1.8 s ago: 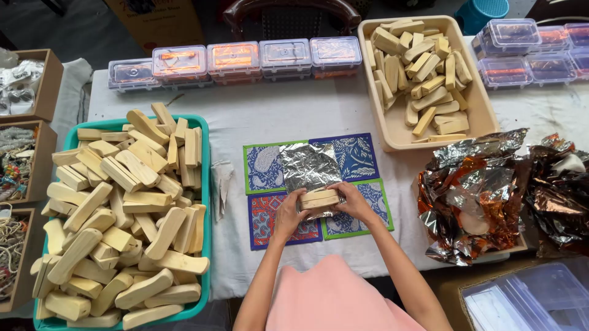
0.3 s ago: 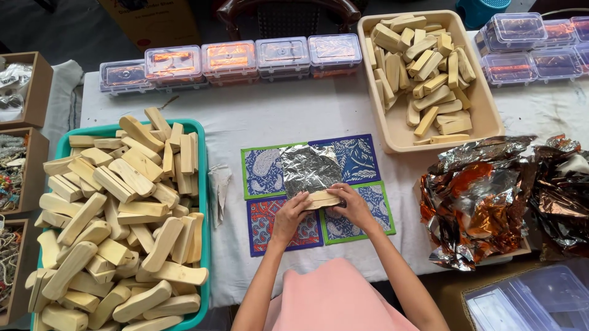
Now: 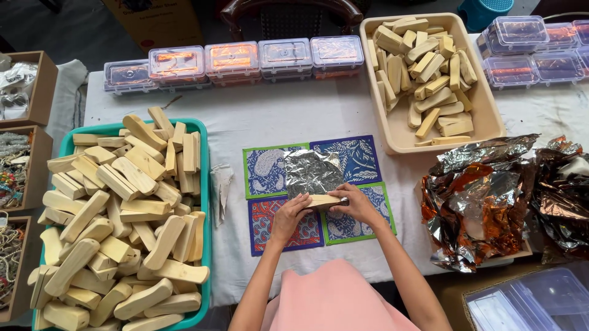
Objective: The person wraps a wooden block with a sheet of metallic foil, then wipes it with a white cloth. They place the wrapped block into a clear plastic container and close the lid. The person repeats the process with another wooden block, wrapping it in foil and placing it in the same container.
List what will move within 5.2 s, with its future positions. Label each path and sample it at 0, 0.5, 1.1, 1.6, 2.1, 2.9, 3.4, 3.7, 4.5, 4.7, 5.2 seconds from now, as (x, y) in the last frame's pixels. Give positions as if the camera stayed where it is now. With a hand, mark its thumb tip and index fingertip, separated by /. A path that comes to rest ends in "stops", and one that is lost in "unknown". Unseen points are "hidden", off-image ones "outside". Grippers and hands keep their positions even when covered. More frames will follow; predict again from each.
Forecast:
left hand: (309, 210)/(311, 198) (306, 199)/(303, 198) (319, 208)/(319, 194) (318, 209)/(318, 195) (318, 208)/(318, 194) (307, 204)/(315, 187) (306, 208)/(314, 187) (308, 209)/(314, 187) (309, 208)/(311, 184) (308, 209)/(305, 186) (293, 184)/(277, 173)
right hand: (332, 211)/(328, 192) (329, 198)/(332, 194) (332, 196)/(331, 189) (358, 183)/(365, 177) (328, 212)/(324, 193) (327, 207)/(321, 187) stops

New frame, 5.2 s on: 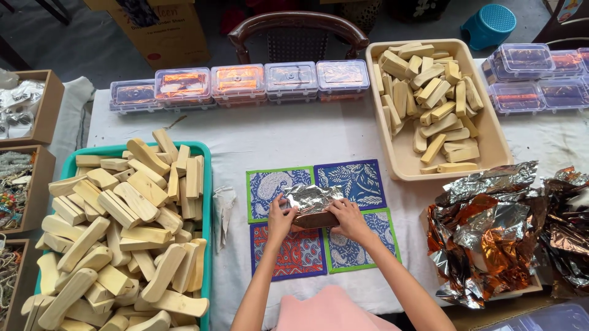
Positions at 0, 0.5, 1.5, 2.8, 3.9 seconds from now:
metallic foil sheet: (313, 205) (317, 209) (319, 212) (318, 225) (323, 217)
left hand: (296, 206)/(280, 193) (306, 210)/(301, 206) (307, 218)/(302, 206) (304, 234)/(316, 222) (313, 225)/(313, 210)
right hand: (334, 232)/(325, 210) (334, 230)/(325, 203) (335, 211)/(331, 187) (337, 228)/(336, 225) (333, 211)/(332, 205)

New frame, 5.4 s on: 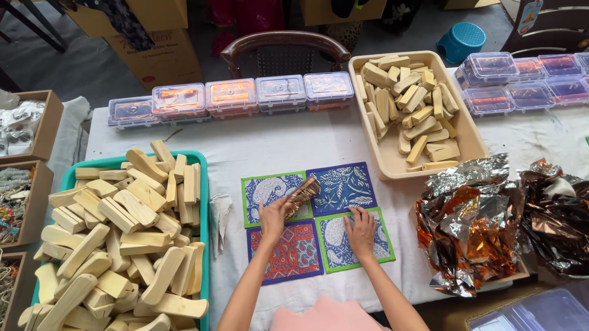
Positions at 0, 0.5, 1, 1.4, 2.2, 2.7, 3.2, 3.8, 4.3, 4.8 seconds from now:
metallic foil sheet: (301, 195) (252, 177) (251, 177) (249, 181) stops
white cloth: (219, 220) (219, 220) (219, 220) (250, 230) (314, 253) (325, 256) (327, 217) (320, 223) stops
left hand: (288, 202)/(287, 199) (241, 184)/(239, 187) (238, 178)/(236, 176) (221, 207)/(218, 185) (332, 284)/(347, 259) (342, 294)/(341, 273) (316, 238)/(313, 234) (305, 237)/(302, 236) (309, 238)/(296, 219) (305, 241)/(295, 229)
right hand: (344, 218)/(351, 207) (343, 217)/(349, 205) (343, 217)/(349, 205) (343, 218)/(349, 207) (348, 236)/(329, 236) (340, 253)/(354, 232) (342, 210)/(347, 191) (343, 221)/(339, 216) (333, 217)/(334, 206) (326, 221)/(331, 205)

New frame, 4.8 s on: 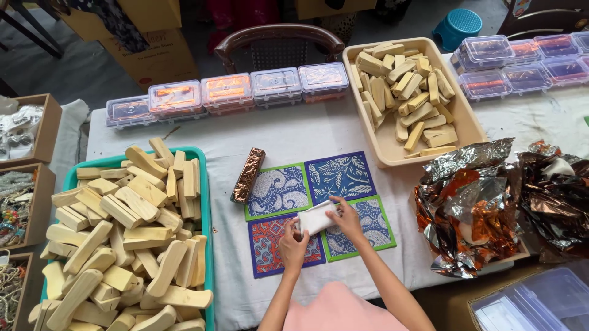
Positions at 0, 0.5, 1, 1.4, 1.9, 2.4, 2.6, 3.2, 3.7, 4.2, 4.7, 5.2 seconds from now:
white cloth: (318, 218) (316, 221) (323, 213) (320, 203) (313, 208) (314, 210) (314, 210) (315, 207) (314, 206) (293, 210) (273, 213) (340, 206)
pale wooden block: hidden hidden hidden hidden hidden hidden hidden hidden (396, 129) (322, 197) (315, 221) (309, 219)
pale wooden block: hidden hidden hidden hidden hidden hidden hidden hidden (417, 101) (326, 177) (299, 206) (304, 200)
left hand: (306, 232)/(296, 221) (328, 240)/(320, 216) (323, 225)/(319, 214) (314, 205)/(319, 205) (317, 212)/(312, 211) (319, 212)/(314, 212) (318, 212)/(313, 212) (319, 211)/(314, 210) (316, 210)/(312, 208) (296, 218)/(292, 217) (277, 223)/(269, 217) (299, 222)/(297, 213)
right hand: (326, 212)/(330, 196) (326, 218)/(330, 201) (344, 230)/(353, 207) (407, 196)/(407, 181) (424, 137)/(417, 129) (410, 132)/(407, 129) (403, 133)/(400, 131) (407, 127)/(391, 122) (397, 146)/(394, 135) (326, 212)/(328, 199) (315, 209)/(316, 195) (356, 206)/(345, 198)

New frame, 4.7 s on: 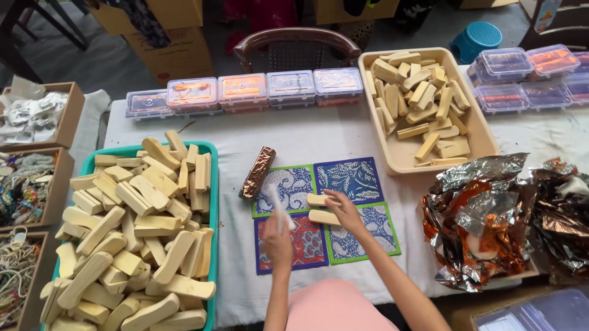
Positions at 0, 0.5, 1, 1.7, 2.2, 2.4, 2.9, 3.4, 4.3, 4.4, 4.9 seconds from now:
white cloth: (280, 210) (346, 203) (316, 219) (308, 209) (333, 210) (326, 209) (307, 204) (316, 206) (319, 220) (322, 221) (341, 206)
pale wooden block: (324, 217) (318, 215) (318, 215) (318, 215) (318, 215) (318, 214) (317, 210) (327, 219) (323, 208) (317, 207) (346, 220)
left hand: (284, 219)/(276, 213) (307, 219)/(304, 210) (296, 224)/(296, 217) (293, 220)/(299, 212) (328, 223)/(327, 215) (312, 216)/(312, 212) (286, 226)/(278, 221) (320, 229)/(303, 213) (327, 224)/(303, 203) (323, 218)/(299, 197) (337, 227)/(334, 218)
right hand: (322, 206)/(323, 192) (362, 204)/(351, 196) (320, 221)/(320, 206) (319, 207)/(319, 202) (335, 210)/(338, 198) (339, 216)/(347, 197) (309, 217)/(311, 203) (329, 202)/(319, 202) (330, 209)/(319, 206) (331, 208)/(319, 210) (355, 202)/(341, 199)

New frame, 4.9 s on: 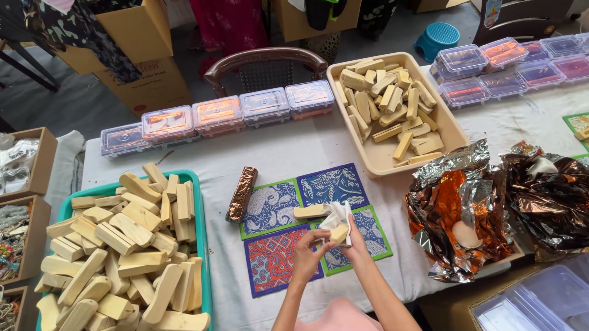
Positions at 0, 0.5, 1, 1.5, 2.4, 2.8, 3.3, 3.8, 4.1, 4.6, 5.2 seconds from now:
white cloth: (336, 219) (325, 214) (319, 238) (333, 216) (333, 214) (327, 213) (312, 236) (334, 216) (329, 213) (322, 232) (331, 217)
pale wooden block: (339, 234) (331, 224) (310, 223) (339, 231) (326, 231) (332, 230) (301, 225) (336, 238) (333, 229) (313, 233) (334, 233)
left hand: (331, 241)/(328, 233) (335, 246)/(299, 222) (308, 230)/(291, 215) (337, 248)/(324, 228) (308, 231)/(312, 226) (336, 252)/(308, 222) (316, 243)/(283, 220) (324, 245)/(322, 240) (332, 248)/(322, 238) (320, 237)/(289, 216) (339, 250)/(313, 223)
right hand: (350, 213)/(335, 212) (343, 211)/(326, 209) (326, 223)/(315, 226) (350, 212)/(336, 211) (341, 214)/(333, 213) (342, 209)/(331, 209) (317, 227)/(310, 224) (347, 210)/(339, 208) (345, 214)/(330, 214) (329, 223)/(321, 225) (345, 214)/(332, 216)

